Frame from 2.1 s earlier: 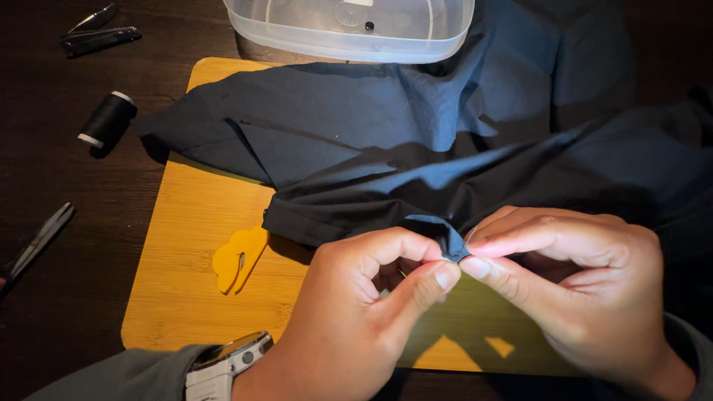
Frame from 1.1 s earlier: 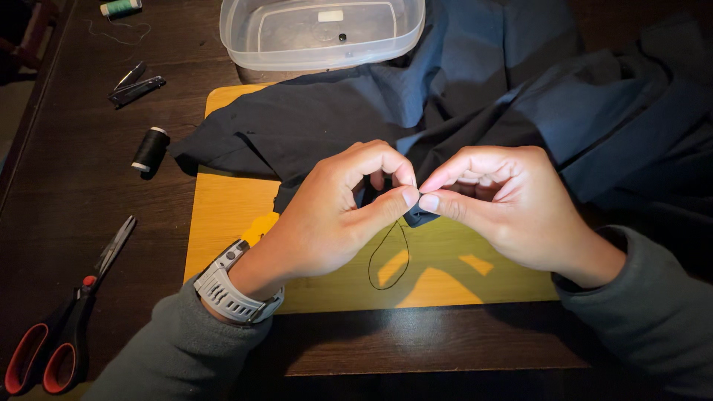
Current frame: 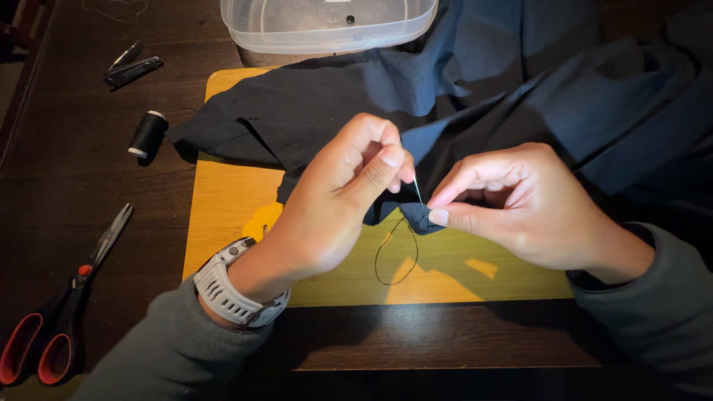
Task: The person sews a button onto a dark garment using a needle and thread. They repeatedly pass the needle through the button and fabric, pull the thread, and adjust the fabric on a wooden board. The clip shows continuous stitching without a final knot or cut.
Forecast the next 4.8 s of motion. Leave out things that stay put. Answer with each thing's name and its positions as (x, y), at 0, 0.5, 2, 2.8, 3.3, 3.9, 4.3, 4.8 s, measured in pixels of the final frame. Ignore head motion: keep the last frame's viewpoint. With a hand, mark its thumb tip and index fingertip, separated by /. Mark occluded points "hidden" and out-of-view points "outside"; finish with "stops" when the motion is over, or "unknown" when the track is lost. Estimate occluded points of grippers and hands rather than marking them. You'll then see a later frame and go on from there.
dark blue shirt: (468, 111) (468, 110) (455, 118) (459, 122) (483, 126) (429, 130) (427, 143) (471, 136)
yellow cloud-shaped thread cutter: (263, 223) (263, 223) (263, 223) (263, 223) (263, 223) (263, 223) (263, 223) (268, 255)
sewing needle: (418, 189) (427, 182) (123, 59) (420, 206) (420, 191) (407, 193) (430, 197) hidden
length of black thread: (396, 256) (396, 258) hidden hidden (393, 146) (365, 155) (352, 159) (323, 142)
left hand: (397, 154)/(401, 157) (429, 200)/(426, 198) (205, 35)/(213, 44) (407, 203)/(405, 198) (402, 170)/(398, 164) (395, 183)/(381, 177) (250, 245)/(236, 226) (257, 267)/(243, 257)
right hand: (443, 218)/(438, 217) (444, 214)/(437, 207) (445, 231)/(442, 231) (446, 228)/(435, 222) (445, 238)/(428, 229) (440, 224)/(434, 228) (446, 207)/(436, 214) (437, 205)/(425, 215)

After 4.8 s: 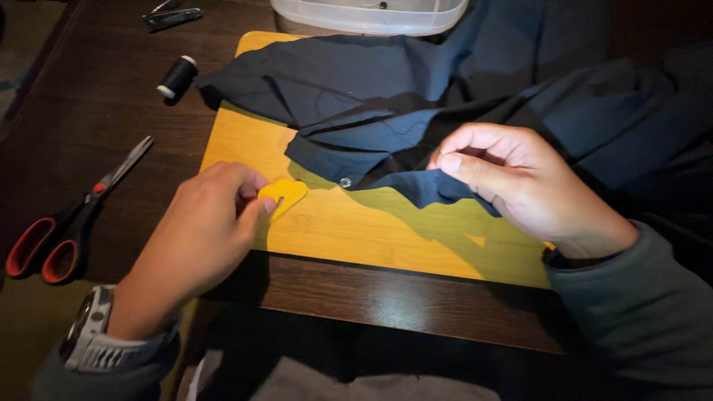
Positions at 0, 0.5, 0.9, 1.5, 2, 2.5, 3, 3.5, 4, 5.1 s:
dark blue shirt: (490, 100) (496, 98) (492, 93) (480, 83) (482, 84) (484, 83) (484, 83) (490, 89) stops
yellow cloud-shaped thread cutter: (282, 196) (400, 158) (411, 151) (423, 153) (438, 162) (448, 175) (453, 199) (458, 200) (497, 315) (248, 174)
sewing needle: hidden hidden hidden (440, 148) (439, 146) (442, 142) (440, 146) (452, 129) (454, 129) (470, 126)
length of black thread: (351, 89) (347, 103) (343, 96) (333, 93) (335, 95) (333, 94) (336, 92) (342, 95) (342, 93) (433, 132)
left hand: (271, 202)/(259, 191) (401, 171)/(400, 161) (426, 177)/(417, 171) (435, 177)/(418, 169) (440, 184)/(418, 150) (449, 193)/(432, 156) (450, 219)/(440, 179) (451, 222)/(443, 186) (466, 322)/(485, 295) (460, 171)/(444, 144)
right hand: (448, 164)/(435, 175) (457, 154)/(439, 161) (458, 151)/(440, 152) (451, 147)/(440, 149) (448, 150)/(440, 152) (447, 147)/(446, 151) (439, 148)/(438, 154) (452, 132)/(448, 137) (458, 134)/(450, 135) (485, 121)/(466, 130)

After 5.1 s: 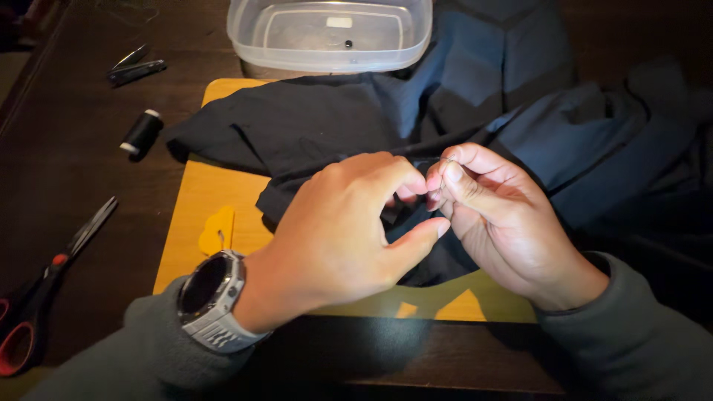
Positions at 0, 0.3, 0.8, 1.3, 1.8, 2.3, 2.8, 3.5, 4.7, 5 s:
sewing needle: (442, 173) (446, 162) (441, 171) (430, 180) (432, 204) (429, 214) (426, 206) (425, 199) (441, 178) (441, 196)
length of black thread: (406, 182) (433, 192) (435, 189) (423, 188) (433, 212) (430, 218) (424, 211) (383, 173) (401, 177) (413, 197)
left hand: (437, 224)/(418, 198) (419, 200)/(413, 195) (427, 213)/(410, 182) (418, 201)/(415, 194) (421, 224)/(420, 215) (420, 225)/(424, 225) (405, 217)/(414, 220) (333, 170)/(333, 170) (363, 174)/(356, 176) (350, 153)/(345, 156)
right hand: (456, 167)/(438, 177) (463, 157)/(447, 163) (454, 161)/(430, 166) (447, 170)/(426, 178) (452, 163)/(429, 154) (429, 216)/(408, 182) (440, 208)/(424, 203) (447, 200)/(447, 205) (465, 172)/(468, 179) (452, 178)/(456, 185)

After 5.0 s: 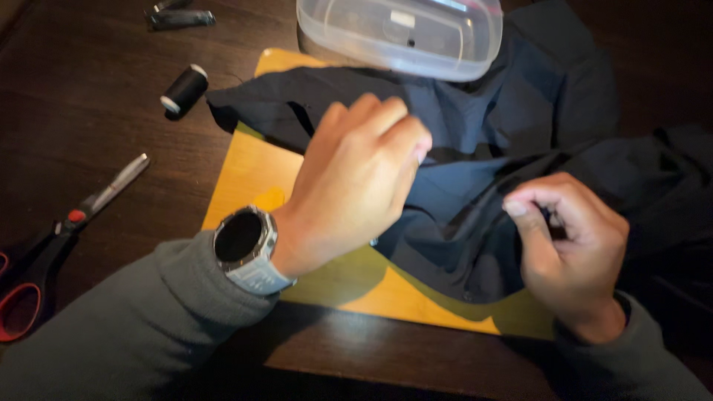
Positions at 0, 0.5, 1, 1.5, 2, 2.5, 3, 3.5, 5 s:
sewing needle: (497, 208) (498, 245) (485, 236) (474, 229) (464, 222) (470, 223) (470, 220) stops
length of black thread: (474, 206) (493, 246) (500, 239) (487, 236) (474, 233) (466, 199) (479, 221) (469, 209) (481, 231)
left hand: (424, 152)/(418, 155) (479, 254)/(477, 246) (475, 255)/(468, 252) (465, 247)/(462, 245) (461, 240)/(470, 219) (455, 190)/(461, 184) (475, 224)/(477, 208) (460, 203)/(464, 197) (478, 230)/(472, 229)
right hand: (510, 192)/(513, 200) (519, 229)/(520, 236) (516, 270)/(520, 267) (479, 267)/(471, 218) (477, 248)/(472, 247) (490, 241)/(482, 239) (490, 239)/(482, 238) (485, 245)/(474, 238) (482, 238)/(485, 232)

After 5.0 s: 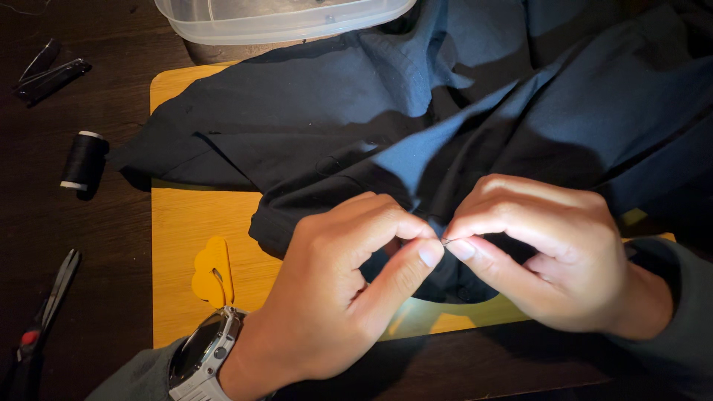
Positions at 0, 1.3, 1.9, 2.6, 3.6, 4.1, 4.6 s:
left hand: (435, 249)/(428, 246) (436, 252)/(435, 236) (443, 256)/(442, 230) (438, 251)/(424, 225) (440, 253)/(442, 234) (435, 246)/(429, 239) (427, 248)/(418, 238)

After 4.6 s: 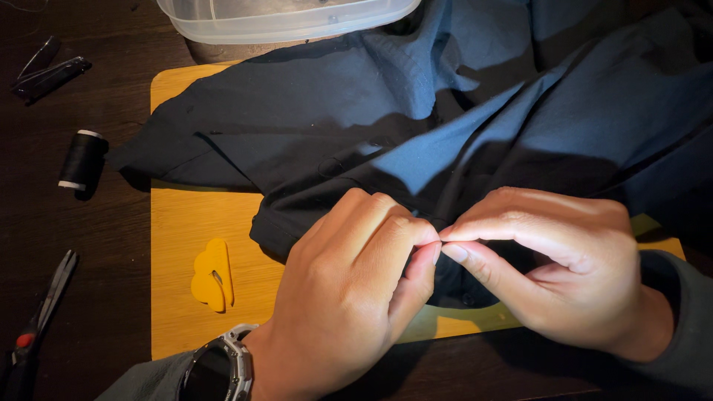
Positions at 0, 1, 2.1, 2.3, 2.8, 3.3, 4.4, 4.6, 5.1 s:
left hand: (432, 253)/(423, 244) (441, 248)/(433, 238) (441, 255)/(428, 246) (441, 253)/(428, 244) (442, 252)/(432, 241) (427, 251)/(422, 248) (418, 244)/(417, 240) (416, 244)/(418, 236) (414, 241)/(419, 229)
right hand: (449, 242)/(449, 233) (463, 240)/(446, 257) (457, 243)/(441, 252) (457, 242)/(441, 251) (457, 242)/(438, 248) (457, 246)/(437, 247) (469, 241)/(435, 240) (467, 240)/(438, 237) (474, 241)/(435, 240)

